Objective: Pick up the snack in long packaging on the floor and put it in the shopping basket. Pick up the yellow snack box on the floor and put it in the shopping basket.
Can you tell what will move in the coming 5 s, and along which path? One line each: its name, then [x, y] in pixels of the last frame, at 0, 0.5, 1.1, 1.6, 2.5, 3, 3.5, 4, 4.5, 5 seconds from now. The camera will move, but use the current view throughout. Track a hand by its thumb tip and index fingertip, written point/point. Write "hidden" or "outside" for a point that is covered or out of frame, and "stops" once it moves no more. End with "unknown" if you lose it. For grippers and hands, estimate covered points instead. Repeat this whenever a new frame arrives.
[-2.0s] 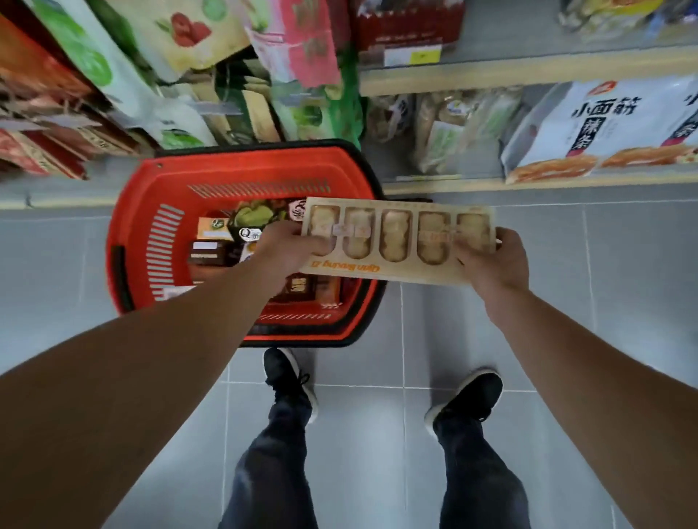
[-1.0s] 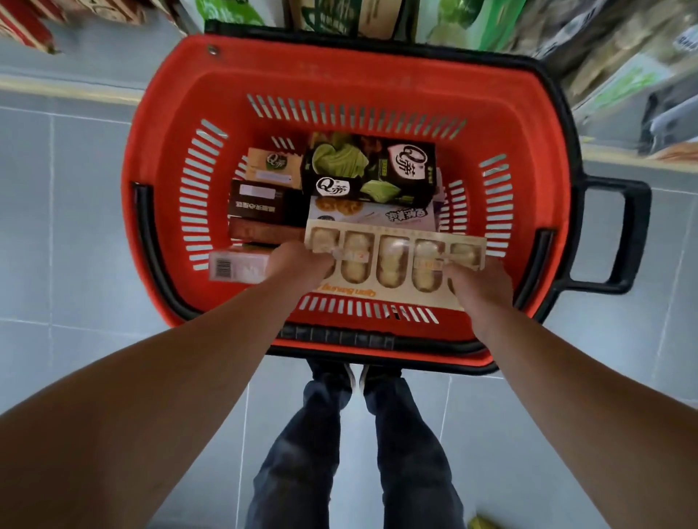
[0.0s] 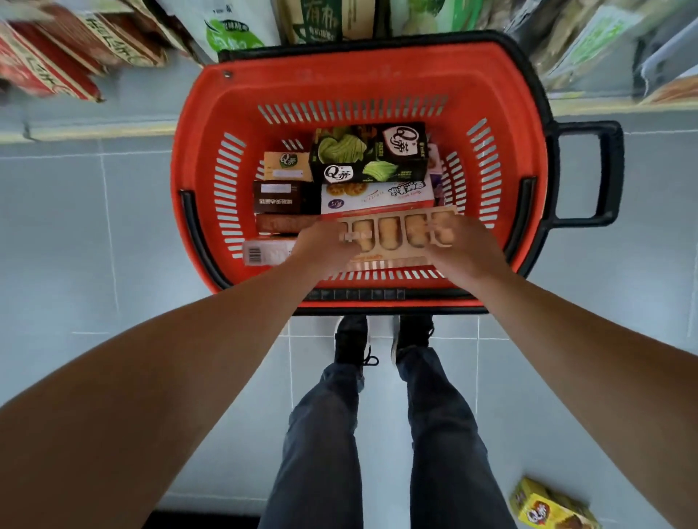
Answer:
yellow snack box: [554, 510] [554, 510] [554, 510] [554, 510] [550, 519] [523, 492] outside outside outside outside
left hand: [358, 246]/[347, 242] [505, 340]/[485, 320] outside outside outside outside outside outside outside outside
right hand: [420, 245]/[422, 231] [555, 407]/[578, 380] outside outside outside [525, 520]/[516, 522] outside outside outside outside

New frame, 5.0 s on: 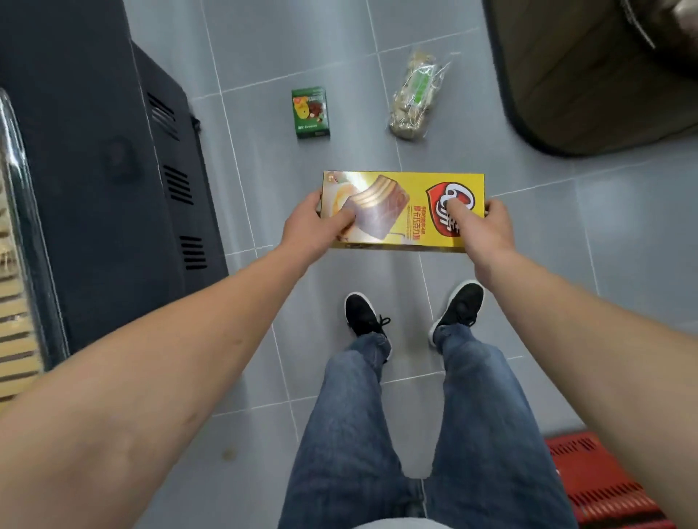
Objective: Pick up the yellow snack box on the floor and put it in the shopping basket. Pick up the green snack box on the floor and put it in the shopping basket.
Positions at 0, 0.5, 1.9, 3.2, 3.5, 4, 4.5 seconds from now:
yellow snack box: [402, 209] [505, 293] outside outside outside outside hidden
left hand: [353, 208]/[341, 199] [494, 287]/[475, 263] outside outside outside [645, 437]/[633, 400] [451, 250]/[436, 226]
right hand: [450, 199]/[467, 202] [583, 328]/[587, 331] outside outside outside [650, 478]/[661, 466] [488, 280]/[505, 265]

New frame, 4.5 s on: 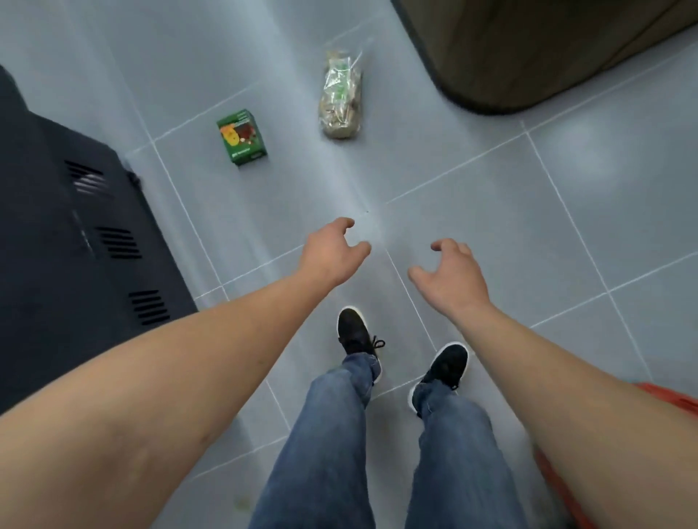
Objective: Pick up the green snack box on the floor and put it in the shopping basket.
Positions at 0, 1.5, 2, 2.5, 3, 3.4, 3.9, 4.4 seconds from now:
green snack box: [241, 137] [241, 137] [242, 133] [251, 135] [255, 147] [274, 113] [431, 221] [614, 475]
left hand: [366, 243]/[351, 221] [230, 138]/[217, 139] [239, 143]/[236, 144] [247, 146]/[238, 154] [240, 145]/[242, 140] [250, 118]/[252, 127] [387, 192]/[379, 199] [573, 401]/[565, 393]
right hand: [414, 265]/[433, 244] [260, 140]/[264, 129] [252, 134]/[253, 133] [264, 133]/[260, 122] [257, 130]/[243, 113] [291, 123]/[314, 133] [433, 234]/[432, 234] [624, 495]/[603, 485]

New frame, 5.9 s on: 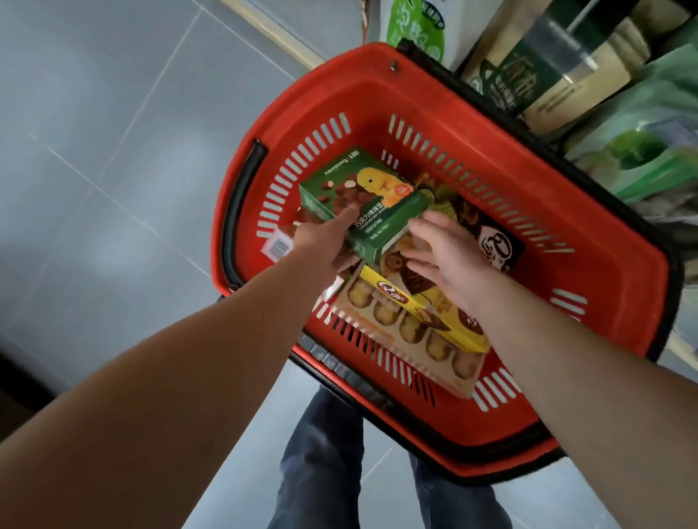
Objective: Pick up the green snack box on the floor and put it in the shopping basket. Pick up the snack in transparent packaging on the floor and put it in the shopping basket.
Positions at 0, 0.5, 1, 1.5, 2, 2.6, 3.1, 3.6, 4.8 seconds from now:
green snack box: [364, 204] [371, 181] stops
left hand: [361, 209]/[344, 232] [349, 195]/[342, 215] [325, 259]/[318, 257] [222, 488]/[207, 459] outside outside outside outside outside
right hand: [406, 223]/[412, 212] [414, 185]/[409, 180] [388, 273]/[397, 239] [291, 463]/[285, 402] outside outside outside outside outside

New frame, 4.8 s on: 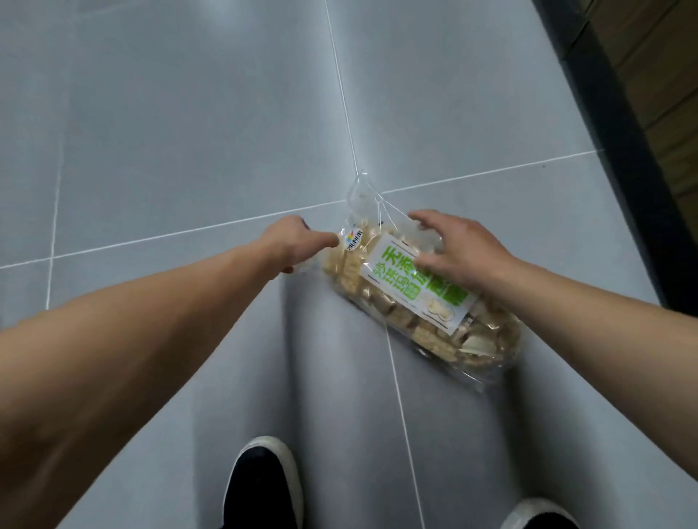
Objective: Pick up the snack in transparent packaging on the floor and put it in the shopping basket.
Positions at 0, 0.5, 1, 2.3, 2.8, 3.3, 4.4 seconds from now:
transparent snack bag with green label: [420, 292] [456, 296] [437, 348] hidden hidden hidden hidden
left hand: [340, 240]/[314, 247] [404, 266]/[382, 271] [357, 315]/[341, 311] unknown
right hand: [414, 260]/[411, 214] [514, 274]/[544, 297] [538, 324]/[568, 337] unknown

